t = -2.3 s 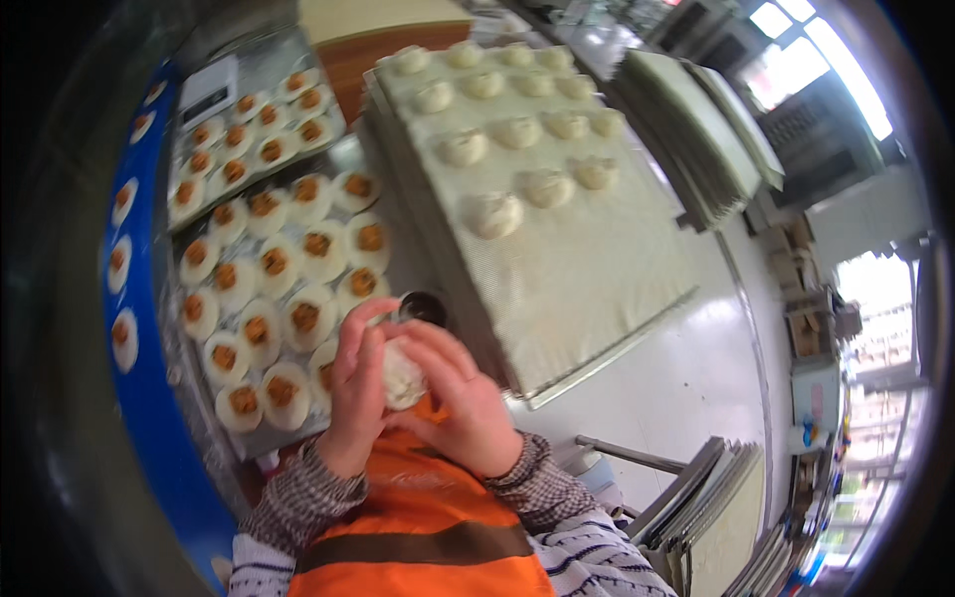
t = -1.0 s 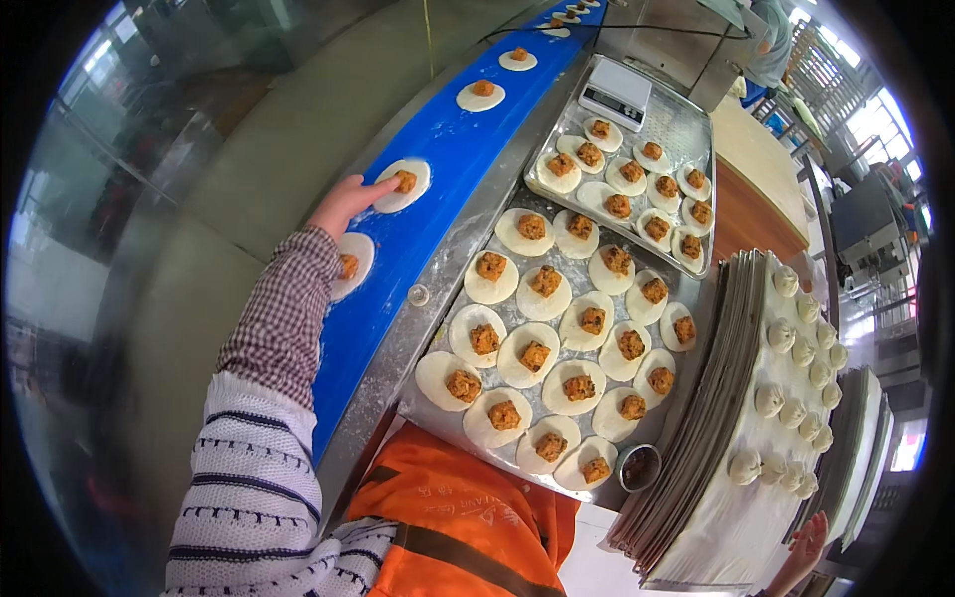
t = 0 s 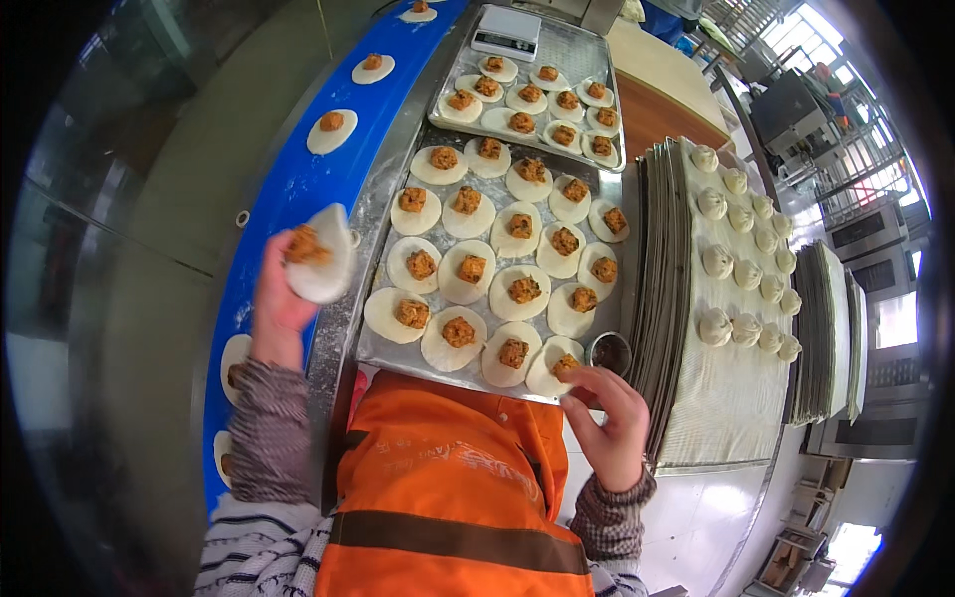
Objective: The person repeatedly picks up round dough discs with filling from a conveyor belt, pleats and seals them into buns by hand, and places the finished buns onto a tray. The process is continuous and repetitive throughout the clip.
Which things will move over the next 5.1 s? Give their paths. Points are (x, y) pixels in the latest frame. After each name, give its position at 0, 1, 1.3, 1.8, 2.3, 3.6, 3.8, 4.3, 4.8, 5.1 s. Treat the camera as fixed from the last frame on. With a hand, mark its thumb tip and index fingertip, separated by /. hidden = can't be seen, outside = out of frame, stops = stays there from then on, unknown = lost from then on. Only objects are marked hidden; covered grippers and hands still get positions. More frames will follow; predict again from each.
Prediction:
dough wrapper with orange filling: (318, 255) (474, 368) (476, 360) (485, 368) (495, 365) (479, 376) (483, 377) (485, 369) (496, 354) (492, 352)
left hand: (290, 232)/(319, 225) (482, 385)/(491, 356) (483, 354)/(490, 341) (488, 381)/(500, 361) (492, 375)/(502, 354) (486, 390)/(500, 371) (484, 396)/(498, 376) (485, 387)/(502, 366) (475, 337)/(500, 344) (466, 333)/(490, 351)
right hand: (564, 398)/(569, 376) (509, 366)/(511, 355) (512, 365)/(516, 352) (506, 372)/(509, 359) (513, 374)/(517, 359) (506, 389)/(512, 375) (503, 392)/(509, 380) (502, 391)/(508, 375) (506, 379)/(509, 376) (497, 380)/(505, 369)

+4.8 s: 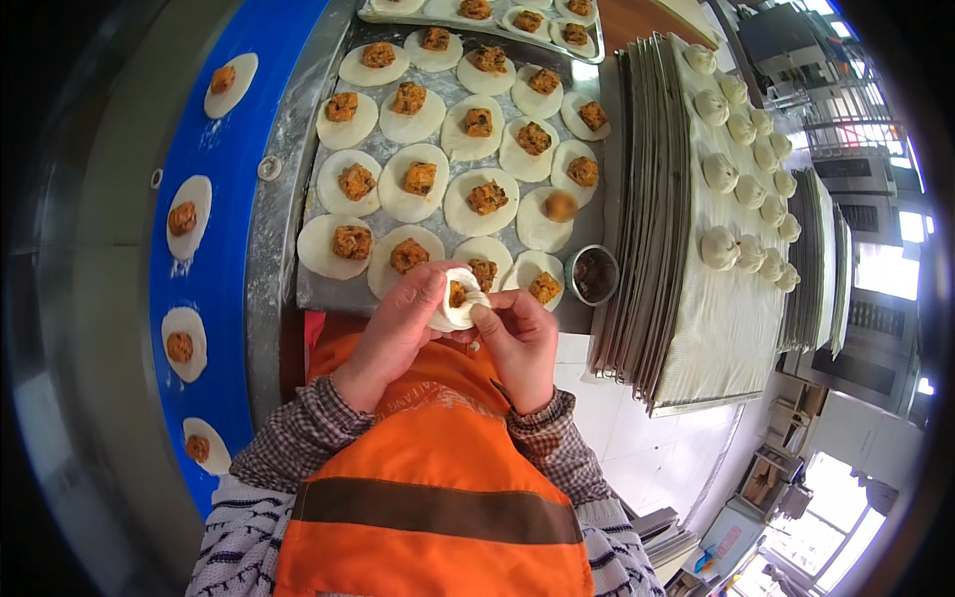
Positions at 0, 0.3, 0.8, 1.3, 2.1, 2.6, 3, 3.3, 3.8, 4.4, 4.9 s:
dough wrapper with orange filling: (457, 300) (444, 304) (447, 314) (441, 324) (441, 326) (448, 321) (464, 339) (494, 318) (492, 289) (538, 279) (505, 272)
left hand: (431, 267)/(464, 270) (418, 263)/(453, 279) (440, 291)/(459, 283) (436, 290)/(455, 297) (451, 284)/(463, 305) (448, 265)/(462, 295) (474, 279)/(489, 319) (493, 270)/(506, 307) (477, 229)/(510, 280) (542, 223)/(550, 271) (507, 212)/(524, 258)
right hand: (474, 314)/(478, 309) (463, 317)/(472, 303) (466, 332)/(479, 311) (464, 334)/(473, 316) (471, 341)/(475, 326) (463, 341)/(470, 315) (474, 362)/(481, 341) (524, 327)/(538, 307) (575, 276)/(581, 274) (602, 291)/(605, 288) (573, 274)/(577, 274)

